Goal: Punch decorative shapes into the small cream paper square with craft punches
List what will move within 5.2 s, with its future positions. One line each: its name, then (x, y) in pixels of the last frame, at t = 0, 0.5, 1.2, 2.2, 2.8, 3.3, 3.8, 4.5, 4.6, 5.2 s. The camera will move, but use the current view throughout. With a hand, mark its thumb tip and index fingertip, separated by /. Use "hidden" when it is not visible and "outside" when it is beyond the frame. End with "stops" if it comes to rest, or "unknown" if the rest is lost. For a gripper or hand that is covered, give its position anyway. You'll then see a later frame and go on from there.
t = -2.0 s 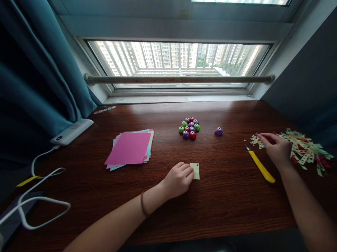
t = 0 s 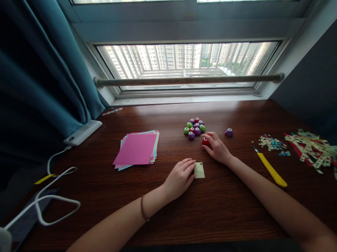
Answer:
red craft punch: (205, 141) (206, 143) (206, 163) (202, 165) (202, 165) (203, 166) hidden hidden hidden (202, 166)
left hand: (194, 175)/(198, 166) (198, 174)/(198, 160) (196, 172)/(199, 161) (198, 174)/(198, 161) (197, 174)/(196, 163) (204, 185)/(200, 158) (201, 180)/(204, 163) (199, 178)/(203, 168) (199, 178)/(203, 167) (196, 176)/(201, 158)
right hand: (205, 145)/(202, 136) (208, 147)/(204, 141) (207, 168)/(204, 162) (206, 170)/(203, 161) (206, 170)/(202, 161) (210, 163)/(208, 153) (199, 145)/(195, 136) (198, 151)/(194, 141) (198, 151)/(194, 141) (206, 159)/(204, 151)

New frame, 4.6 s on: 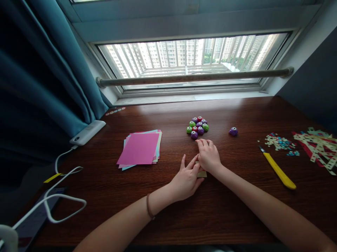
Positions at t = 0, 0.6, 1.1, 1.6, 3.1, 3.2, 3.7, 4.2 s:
red craft punch: hidden (205, 166) (208, 165) (223, 146) (232, 136) (232, 136) (229, 134) (229, 134)
left hand: (202, 179)/(206, 167) (200, 176)/(204, 158) (198, 172)/(203, 160) (197, 172)/(203, 160) (195, 168)/(194, 171) (195, 168)/(194, 171) (195, 169)/(195, 172) (198, 172)/(199, 175)
right hand: (201, 151)/(197, 141) (209, 160)/(207, 151) (211, 169)/(207, 153) (224, 149)/(225, 140) (232, 139)/(235, 134) (233, 138)/(235, 135) (222, 148)/(221, 144) (203, 173)/(204, 175)

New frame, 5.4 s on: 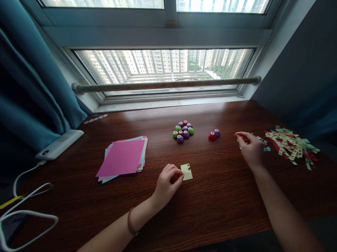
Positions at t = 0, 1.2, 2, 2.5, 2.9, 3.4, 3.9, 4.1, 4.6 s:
left hand: (182, 175)/(183, 178) (182, 175)/(182, 177) (186, 180)/(186, 182) (186, 179)/(187, 178) (184, 173)/(182, 173) (183, 172)/(181, 176) (179, 170)/(179, 180) stops
right hand: (239, 136)/(237, 134) (206, 153)/(207, 141) (202, 163)/(198, 153) (199, 169)/(194, 162) (201, 167)/(196, 162) (202, 165)/(198, 161) (204, 164)/(200, 158) (203, 164)/(200, 159) (199, 168)/(195, 165)

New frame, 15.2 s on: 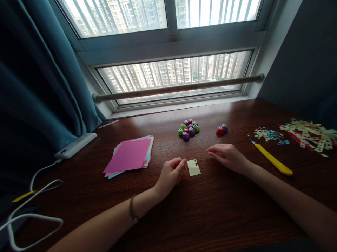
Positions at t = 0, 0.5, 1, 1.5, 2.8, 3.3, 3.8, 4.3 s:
right hand: (213, 152)/(209, 151) (258, 129)/(263, 129) (261, 133)/(262, 133) (270, 124)/(269, 122) unknown

